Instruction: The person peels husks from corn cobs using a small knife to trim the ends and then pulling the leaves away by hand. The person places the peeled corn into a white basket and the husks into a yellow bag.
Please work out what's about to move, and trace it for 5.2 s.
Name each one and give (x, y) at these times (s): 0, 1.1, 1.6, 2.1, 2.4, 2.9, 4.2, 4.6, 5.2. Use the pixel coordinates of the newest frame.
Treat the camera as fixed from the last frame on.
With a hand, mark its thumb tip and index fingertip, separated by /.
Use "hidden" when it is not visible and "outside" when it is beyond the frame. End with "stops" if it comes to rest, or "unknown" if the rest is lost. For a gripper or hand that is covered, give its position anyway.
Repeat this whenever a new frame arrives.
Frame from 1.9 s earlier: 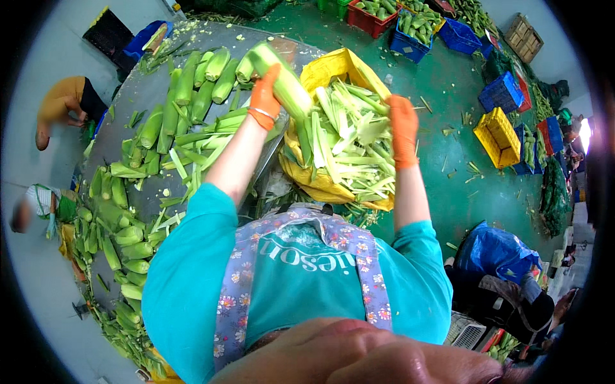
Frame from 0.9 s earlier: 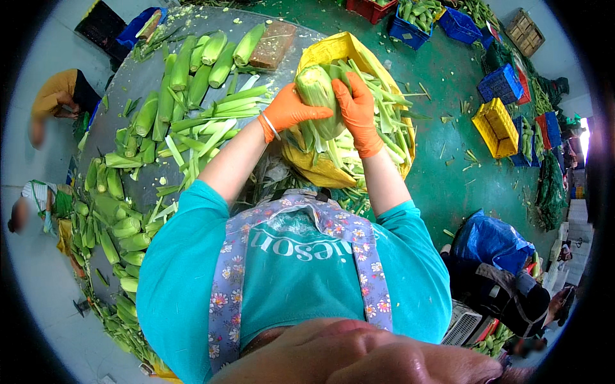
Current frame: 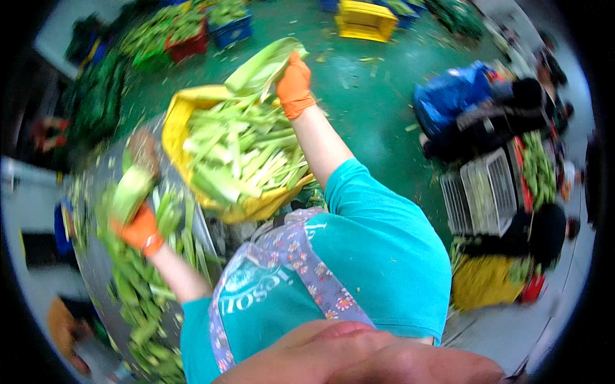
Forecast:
pale green corn cob: (133, 192) (420, 281) (455, 339) hidden hidden hidden hidden hidden hidden
green corn cob: (133, 231) (133, 231) (133, 231) (133, 231) (133, 231) (130, 228) (184, 233) (192, 226) (180, 237)
left hand: (113, 215)/(118, 197) (260, 157)/(266, 149) (285, 154)/(289, 144) (197, 227)/(196, 216) (168, 270)/(164, 267) (146, 221)/(136, 219) (216, 235)/(196, 214) (217, 230)/(203, 212) (171, 236)/(182, 212)
right hand: (285, 54)/(269, 61) (422, 276)/(421, 269) (426, 241)/(417, 239) (350, 196)/(345, 200) (304, 211)/(301, 211) (266, 225)/(265, 221) (185, 224)/(166, 214) (195, 212)/(191, 208) (177, 217)/(179, 217)

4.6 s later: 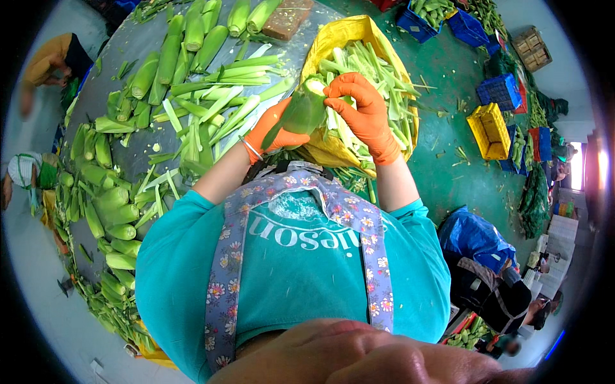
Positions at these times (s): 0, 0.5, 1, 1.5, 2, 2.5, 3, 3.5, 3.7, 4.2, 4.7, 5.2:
green corn cob: (304, 108) (282, 105) (264, 83) (275, 98) (280, 106) (288, 111) (282, 102) (266, 94) (251, 87) (269, 89) (269, 94) (268, 95)
left hand: (308, 134)/(313, 109) (271, 92)/(295, 88) (271, 89)/(275, 70) (306, 112)/(299, 88) (285, 111)/(290, 80) (289, 106)/(294, 77) (302, 116)/(297, 87) (273, 96)/(267, 65) (251, 83)/(248, 54) (260, 79)/(265, 68) (259, 79)/(261, 69) (261, 83)/(265, 55)
right hand: (327, 105)/(330, 99) (318, 91)/(314, 92) (358, 75)/(358, 60) (295, 90)/(294, 84) (390, 72)/(380, 71) (306, 87)/(302, 70) (302, 97)/(302, 92) (367, 83)/(371, 85) (387, 86)/(387, 88) (290, 99)/(294, 80) (320, 82)/(316, 84) (300, 90)/(302, 70)

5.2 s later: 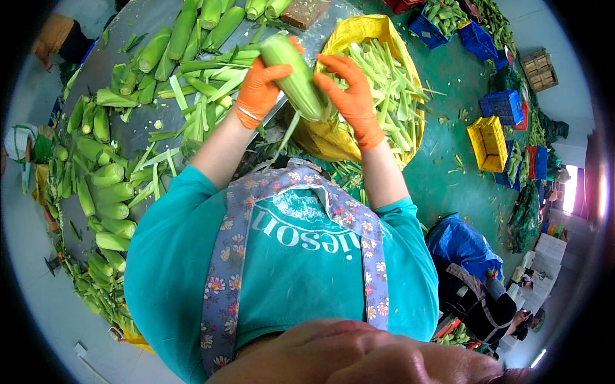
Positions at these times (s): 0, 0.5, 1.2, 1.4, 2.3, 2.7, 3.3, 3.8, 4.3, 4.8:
green corn cob: (293, 78) (299, 81) (297, 75) (303, 78) (294, 73) (309, 91) (304, 89) (300, 77) (298, 78) (212, 104)
left hand: (284, 67)/(289, 39) (308, 83)/(304, 54) (319, 82)/(308, 72) (309, 78)/(299, 65) (284, 58)/(288, 38) (309, 85)/(315, 59) (302, 79)/(312, 60) (311, 91)/(306, 58) (304, 85)/(303, 55) (224, 99)/(220, 82)
right hand: (321, 79)/(325, 59) (318, 73)/(319, 73) (325, 74)/(321, 79) (333, 70)/(321, 65) (398, 68)/(410, 63) (329, 80)/(328, 73) (327, 77)/(326, 70) (401, 71)/(398, 72) (353, 65)/(344, 58) (273, 65)/(276, 57)

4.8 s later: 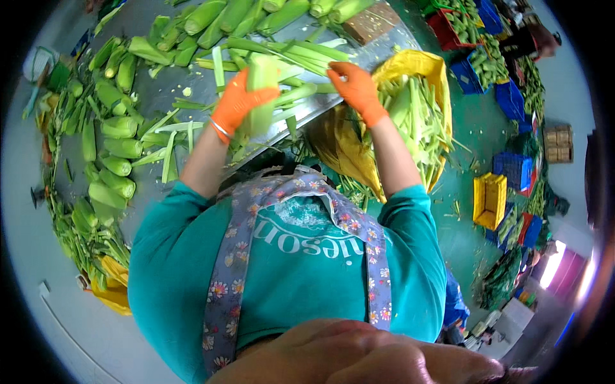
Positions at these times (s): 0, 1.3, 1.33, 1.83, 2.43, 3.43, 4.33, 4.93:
green corn cob: (259, 94) (233, 152) (228, 152) (166, 165) (194, 197) (203, 207) (340, 159) (366, 166)
small metal knife: hidden hidden hidden hidden hidden (186, 172) (354, 152) (379, 161)
left hand: (275, 94)/(274, 73) (243, 152)/(247, 139) (240, 152)/(244, 139) (147, 155)/(167, 144) (193, 192)/(207, 181) (210, 209)/(210, 183) (352, 170)/(361, 154) (382, 175)/(380, 160)
right hand: (327, 72)/(331, 65) (284, 69)/(280, 60) (286, 69)/(282, 61) (307, 82)/(307, 72) (294, 95)/(300, 77) (193, 176)/(184, 170) (364, 168)/(368, 165) (385, 172)/(387, 168)

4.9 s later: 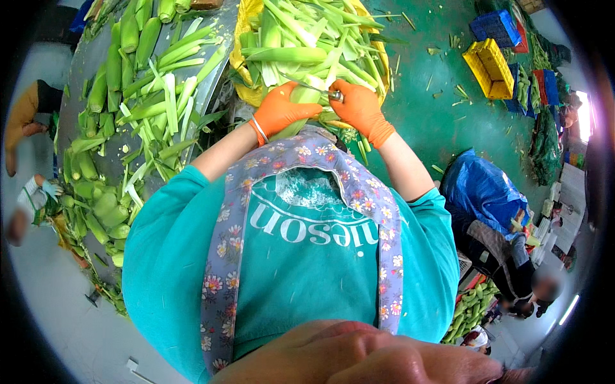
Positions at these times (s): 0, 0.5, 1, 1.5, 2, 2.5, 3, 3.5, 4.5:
green corn cob: (296, 109) (295, 98) (297, 108) (294, 112) (292, 118) (292, 110) (296, 86) (273, 97) (237, 259)
small metal knife: (320, 90) (360, 80) (313, 87) (342, 101) (309, 97) (345, 98) (344, 93) (357, 75) (232, 99)
left hand: (319, 108)/(312, 91) (313, 92)/(311, 74) (324, 111)/(321, 87) (323, 110)/(318, 92) (316, 125)/(318, 95) (318, 113)/(314, 93) (313, 99)/(296, 74) (292, 100)/(277, 78) (242, 250)/(239, 255)
right hand: (334, 98)/(336, 92) (370, 101)/(373, 91) (335, 103)/(337, 87) (359, 116)/(360, 106) (331, 114)/(333, 98) (360, 115)/(363, 104) (358, 107)/(362, 97) (357, 84)/(363, 78) (226, 110)/(223, 97)

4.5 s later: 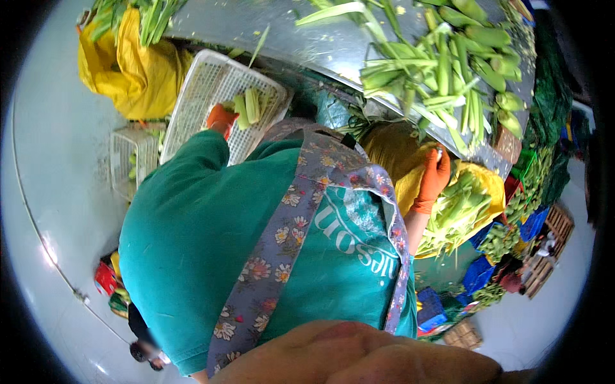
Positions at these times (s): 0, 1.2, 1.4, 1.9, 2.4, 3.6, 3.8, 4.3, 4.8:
large unpeeled corn cob: (492, 62) (492, 62) (492, 62) (492, 62) (492, 62) (492, 62) (492, 62) (496, 41) (497, 67)
small metal knife: (439, 156) (465, 99) (447, 82) (513, 152) (451, 217) hidden hidden (488, 225) (462, 109)
pile of loose corn husks: (423, 82) (423, 74) (436, 57) (506, 129) (450, 194) (431, 183) (437, 185) hidden hidden
yellow woven bag: (447, 197) (447, 197) (447, 197) (447, 197) (456, 208) (456, 192) (454, 199) stops
left hand: (241, 114)/(230, 109) (408, 99)/(390, 53) (435, 78)/(419, 46) (504, 140)/(500, 143) (470, 182)/(472, 176) (485, 153)/(480, 145) (481, 137)/(477, 129) (495, 64)/(495, 45) (486, 74)/(487, 58)
right hand: (434, 151)/(438, 144) (455, 94)/(461, 94) (435, 78)/(435, 78) (499, 144)/(507, 143) (438, 215)/(453, 217) (445, 172)/(447, 174) (447, 176)/(447, 178) (480, 229)/(485, 228) (450, 124)/(467, 123)

